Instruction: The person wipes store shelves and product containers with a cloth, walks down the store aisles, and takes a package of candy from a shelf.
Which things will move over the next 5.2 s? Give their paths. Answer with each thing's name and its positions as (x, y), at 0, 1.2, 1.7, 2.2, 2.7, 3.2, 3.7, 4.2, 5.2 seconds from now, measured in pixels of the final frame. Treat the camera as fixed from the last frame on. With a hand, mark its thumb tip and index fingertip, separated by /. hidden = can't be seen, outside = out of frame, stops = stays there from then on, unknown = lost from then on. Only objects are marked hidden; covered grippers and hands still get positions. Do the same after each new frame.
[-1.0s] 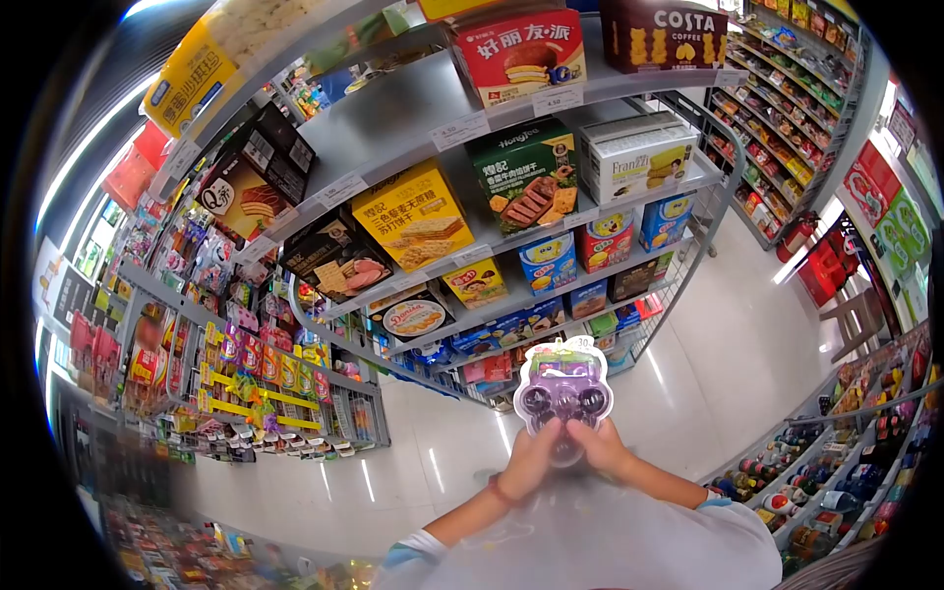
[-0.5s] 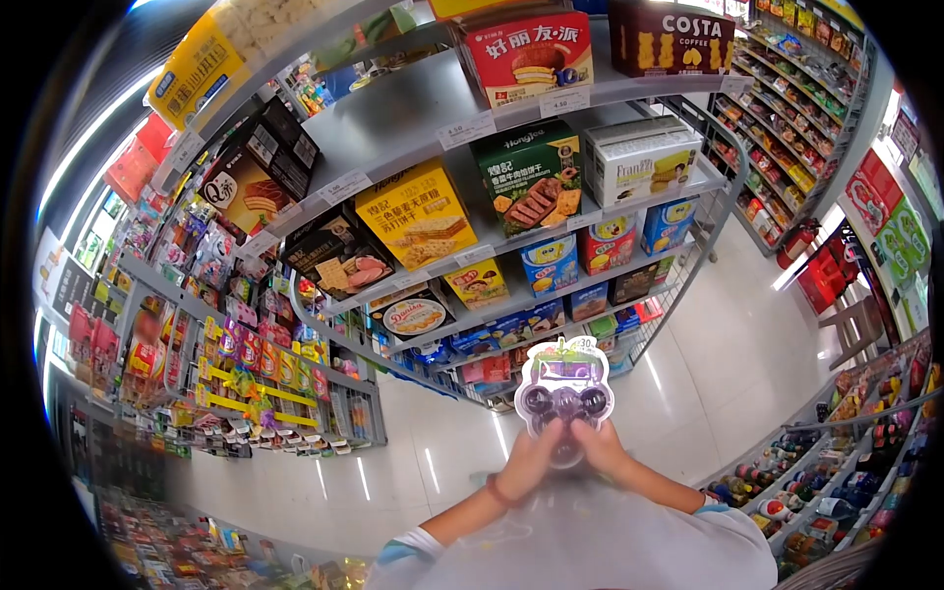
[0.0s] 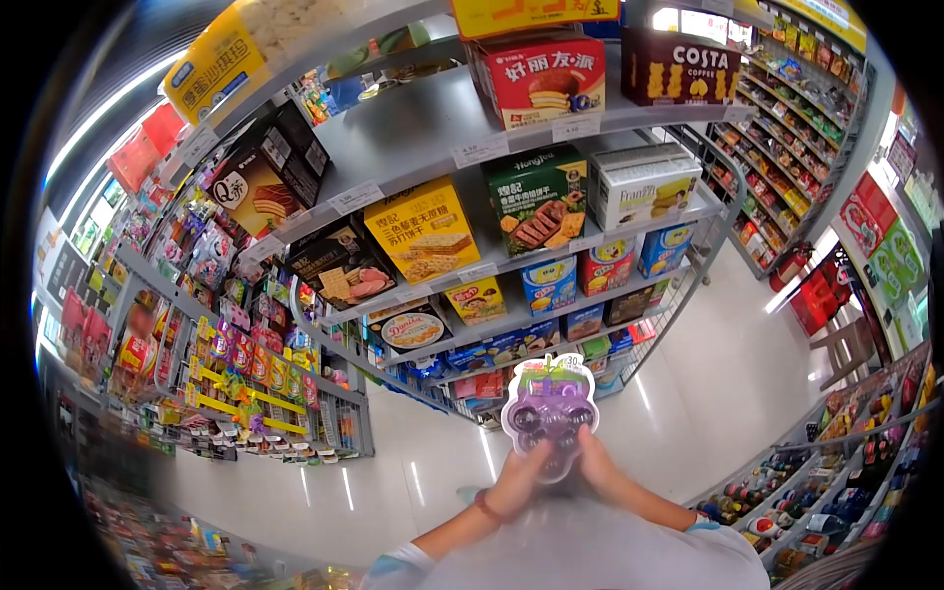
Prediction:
grape-shaped purple candy package: (550, 417) (577, 408) (569, 402) (541, 407) (531, 405) (552, 415) (551, 429) (550, 434) (541, 426)
left hand: (545, 441)/(555, 422) (548, 426)/(569, 422) (550, 418)/(564, 413) (519, 434)/(535, 436) (511, 435)/(525, 435) (523, 443)/(535, 435) (526, 438)/(542, 437) (527, 442)/(540, 435) (517, 436)/(531, 431)
right hand: (582, 423)/(553, 428) (583, 447)/(574, 432) (583, 432)/(575, 427) (560, 422)/(550, 421) (557, 418)/(543, 420) (584, 412)/(563, 413) (583, 419)/(561, 427) (581, 421)/(560, 429) (572, 411)/(552, 420)

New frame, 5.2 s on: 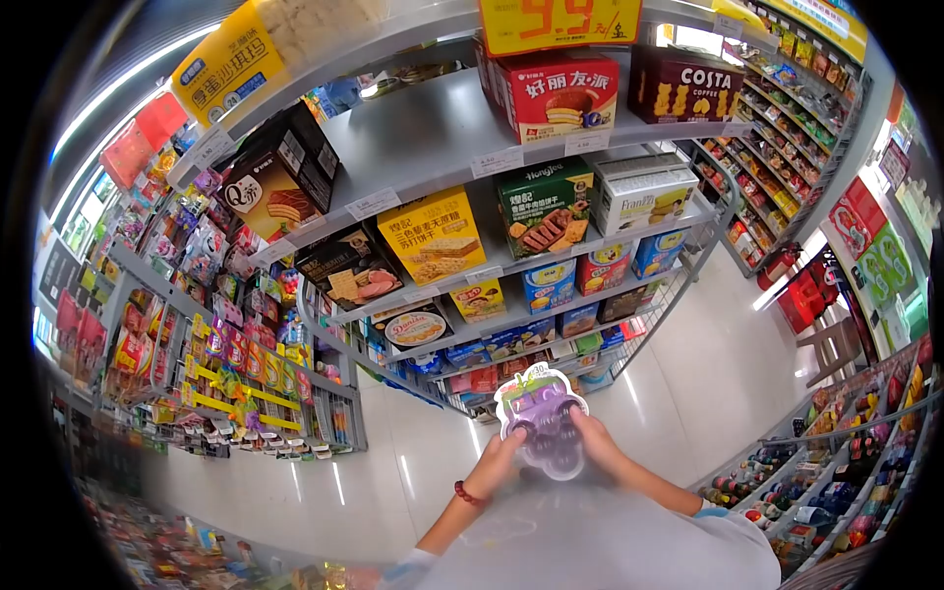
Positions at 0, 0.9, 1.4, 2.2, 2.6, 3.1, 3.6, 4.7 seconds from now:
grape-shaped purple candy package: (543, 420) (539, 426) (548, 419) (543, 412) (545, 411) (543, 418) (541, 412) (533, 395)
left hand: (521, 430)/(533, 425) (513, 430)/(528, 423) (519, 425)/(537, 423) (540, 442)/(549, 433) (545, 442)/(552, 432) (530, 431)/(544, 425) (527, 423)/(537, 412) (499, 393)/(525, 384)
right hand: (573, 405)/(552, 414) (566, 404)/(547, 410) (567, 406)/(553, 406) (569, 400)/(553, 400) (548, 425)/(542, 410) (547, 427)/(540, 416) (543, 423)/(537, 405) (559, 378)/(543, 383)

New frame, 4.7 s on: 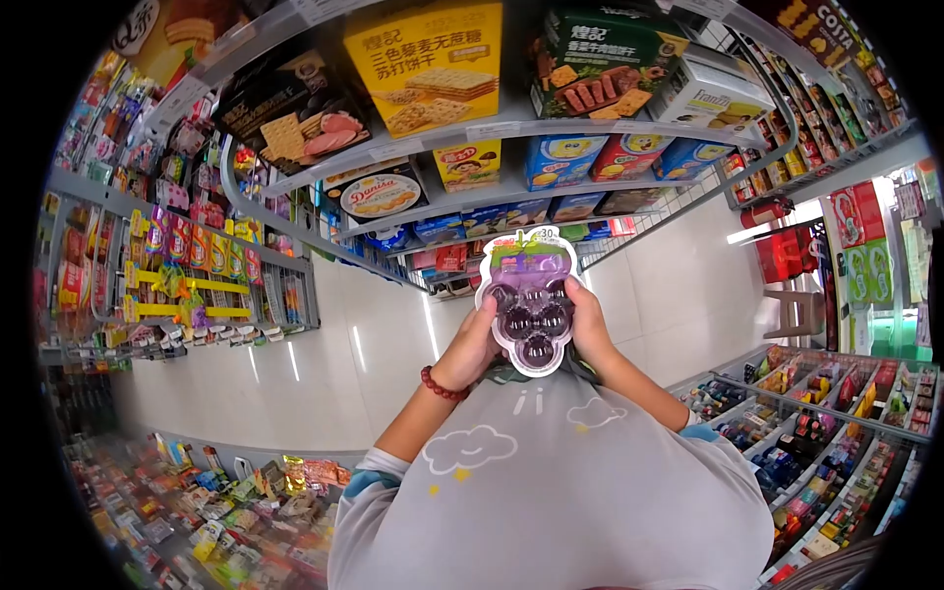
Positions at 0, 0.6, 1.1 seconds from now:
grape-shaped purple candy package: (529, 299) (485, 320) (525, 338)
left hand: (490, 294)/(520, 284) (476, 329)/(484, 307) (517, 341)/(533, 331)
right hand: (563, 281)/(539, 283) (520, 299)/(500, 307) (533, 371)/(529, 385)

